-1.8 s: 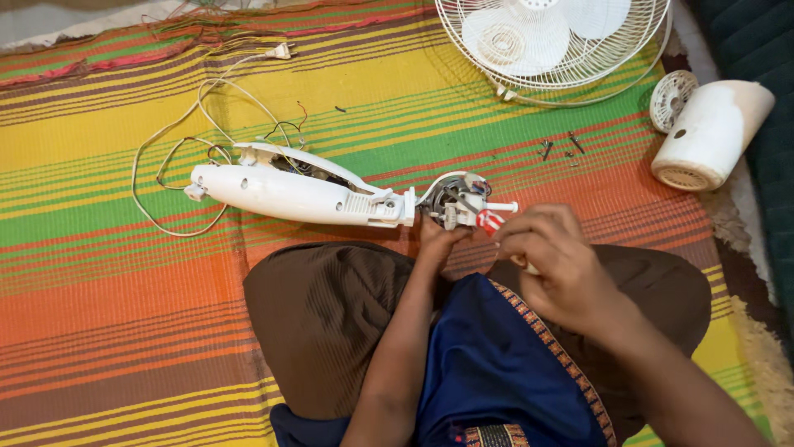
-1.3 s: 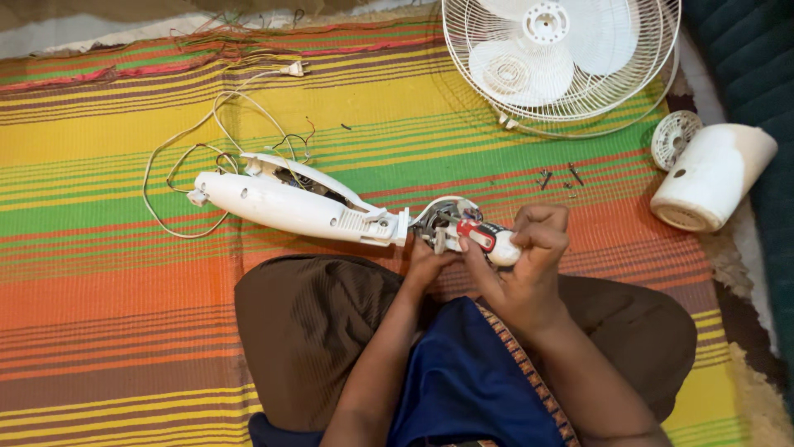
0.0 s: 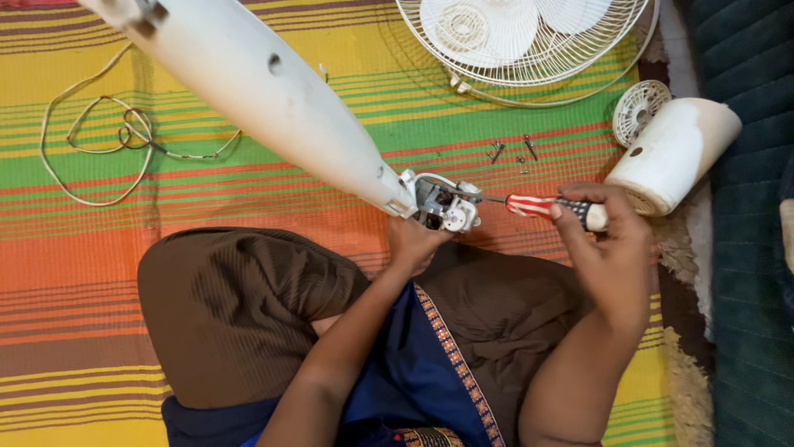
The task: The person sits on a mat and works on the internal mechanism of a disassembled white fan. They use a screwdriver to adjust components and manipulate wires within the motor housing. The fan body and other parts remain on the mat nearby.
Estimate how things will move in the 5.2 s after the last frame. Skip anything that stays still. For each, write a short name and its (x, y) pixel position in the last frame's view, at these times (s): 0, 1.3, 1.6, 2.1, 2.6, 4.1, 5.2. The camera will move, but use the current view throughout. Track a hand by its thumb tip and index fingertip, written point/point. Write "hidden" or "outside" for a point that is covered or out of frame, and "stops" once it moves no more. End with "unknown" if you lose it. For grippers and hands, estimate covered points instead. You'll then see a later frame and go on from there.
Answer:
white fan body with motor: (304, 124) (244, 145) (210, 96) (194, 131) (228, 133) stops
stars-and-stripes screwdriver: (527, 206) (502, 212) (459, 198) (452, 194) (455, 190) (454, 201) (451, 201)
left hand: (457, 228)/(429, 213) (425, 203)/(401, 173) (394, 192)/(368, 165) (391, 186)/(366, 164) (393, 186)/(367, 163) (395, 188)/(366, 161) (394, 189)/(363, 157)
right hand: (557, 209)/(569, 198) (510, 230)/(522, 213) (462, 212)/(475, 193) (464, 215)/(470, 190) (479, 194)/(474, 183) (458, 211)/(460, 200) (462, 206)/(454, 189)

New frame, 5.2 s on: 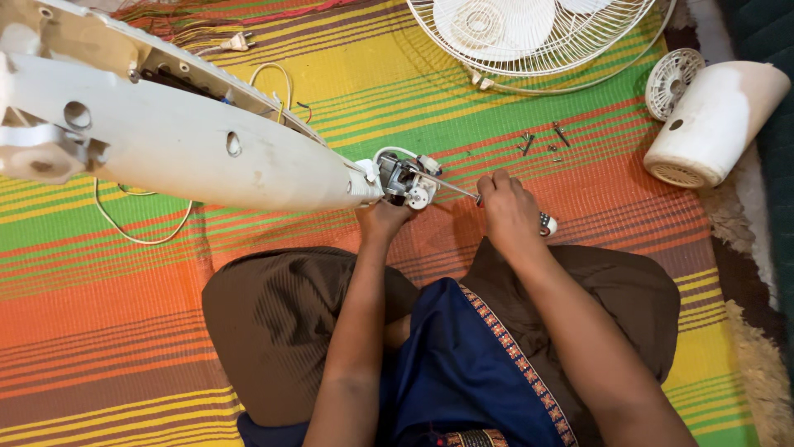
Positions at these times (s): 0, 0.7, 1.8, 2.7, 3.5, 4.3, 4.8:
white fan body with motor: (263, 161) (274, 179) (285, 199) (279, 197) (289, 212) (290, 206) (285, 211)
stars-and-stripes screwdriver: (484, 201) (479, 199) (513, 230) stops
left hand: (423, 195)/(389, 167) (425, 197)/(389, 166) (425, 198)/(396, 169) (415, 214)/(405, 189) (419, 205)/(403, 176) (419, 206)/(409, 182) (421, 208)/(410, 189)
right hand: (495, 204)/(486, 188) (472, 194)/(474, 188) (411, 182)/(417, 169) (408, 177)/(412, 173) (411, 184)/(419, 173) (412, 177)/(416, 172) (414, 178)/(419, 172)

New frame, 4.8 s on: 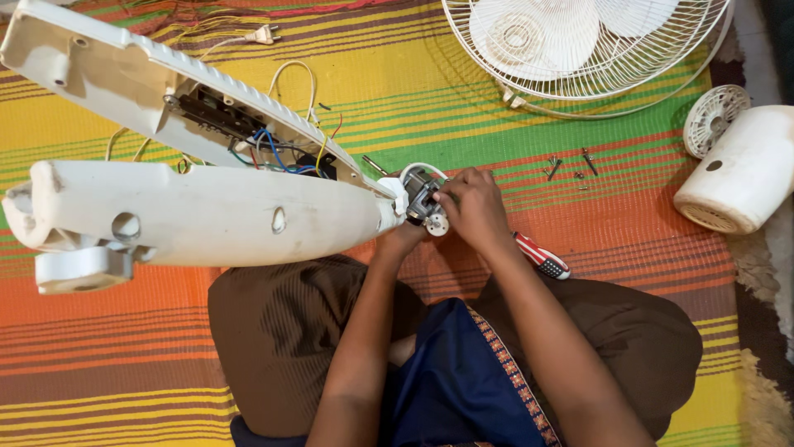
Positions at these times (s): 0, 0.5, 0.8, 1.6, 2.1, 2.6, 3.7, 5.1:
white fan body with motor: (300, 216) (284, 193) (279, 146) (346, 186) (341, 186) (343, 182) (338, 188) (338, 190)
left hand: (439, 223)/(429, 202) (436, 234)/(425, 206) (452, 265)/(437, 220) (444, 249)/(453, 229) (445, 247)/(454, 229) (447, 246)/(455, 225) (446, 253)/(452, 230) (435, 246)/(444, 228)
right hand: (438, 197)/(443, 191) (436, 204)/(443, 171) (485, 176)/(460, 178) (491, 223)/(467, 216) (480, 236)/(473, 221) (487, 232)/(476, 223) (470, 249)/(469, 236) (464, 253)/(469, 232)

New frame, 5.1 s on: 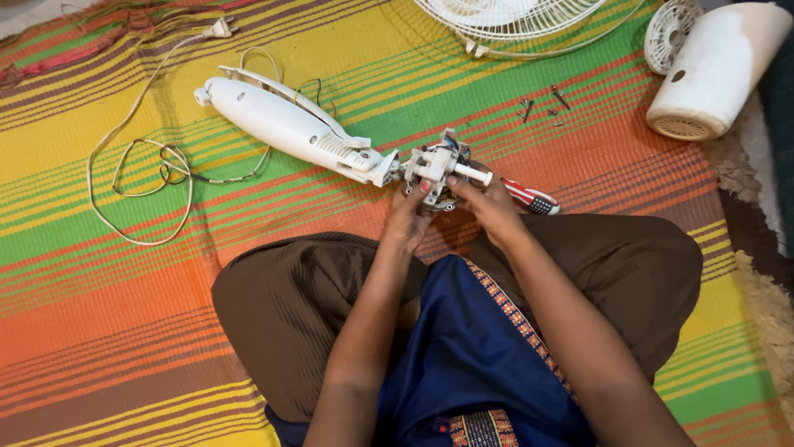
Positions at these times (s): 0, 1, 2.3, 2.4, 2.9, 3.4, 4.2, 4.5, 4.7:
white fan body with motor: (323, 145) (297, 156) (292, 147) (292, 148) (298, 153) (298, 156) (296, 149) stops
left hand: (425, 183)/(431, 170) (431, 202)/(426, 173) (454, 217)/(442, 183) (459, 217)/(442, 181) (466, 220)/(455, 185) (461, 218)/(448, 185) (460, 212)/(440, 179) stops
right hand: (452, 181)/(454, 165) (448, 193)/(455, 158) (417, 152)/(421, 136) (428, 159)/(432, 144) (447, 167)/(452, 155) (450, 174)/(455, 166) (448, 170)/(457, 165) (445, 172)/(454, 160) (447, 174)/(455, 167)

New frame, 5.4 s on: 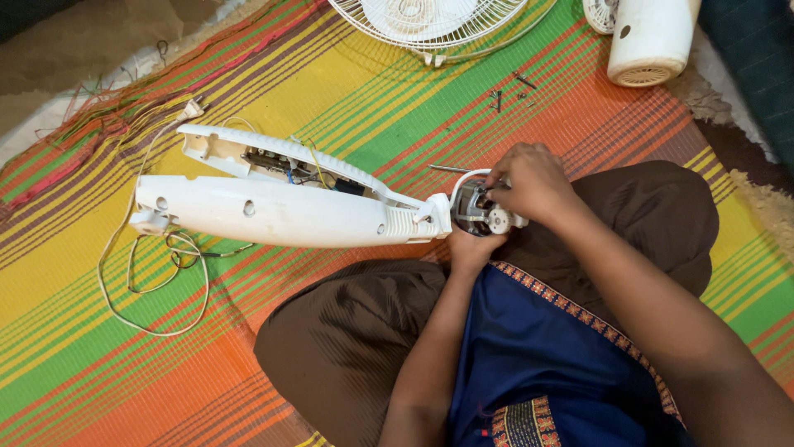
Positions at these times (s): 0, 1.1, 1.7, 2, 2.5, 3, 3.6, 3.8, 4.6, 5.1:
white fan body with motor: (330, 219) (328, 206) (327, 214) (333, 208) (330, 195) (332, 204) stops
long dark screw: (499, 101) (499, 101) (499, 101) (499, 101) (516, 92) (500, 198) (490, 206) hidden hidden hidden
left hand: (507, 229)/(482, 202) (510, 222)/(489, 200) (455, 204)/(434, 187) (460, 199)/(449, 183) (450, 190)/(441, 174) (449, 190)/(443, 175) stops
right hand: (495, 197)/(494, 184) (483, 192)/(484, 175) (528, 109)/(530, 101) (505, 93)/(506, 83) (514, 80)/(515, 75) (504, 199)/(507, 193) (500, 205)/(498, 204) (497, 210)/(493, 206) (491, 215)/(494, 208) (493, 210)/(490, 201)

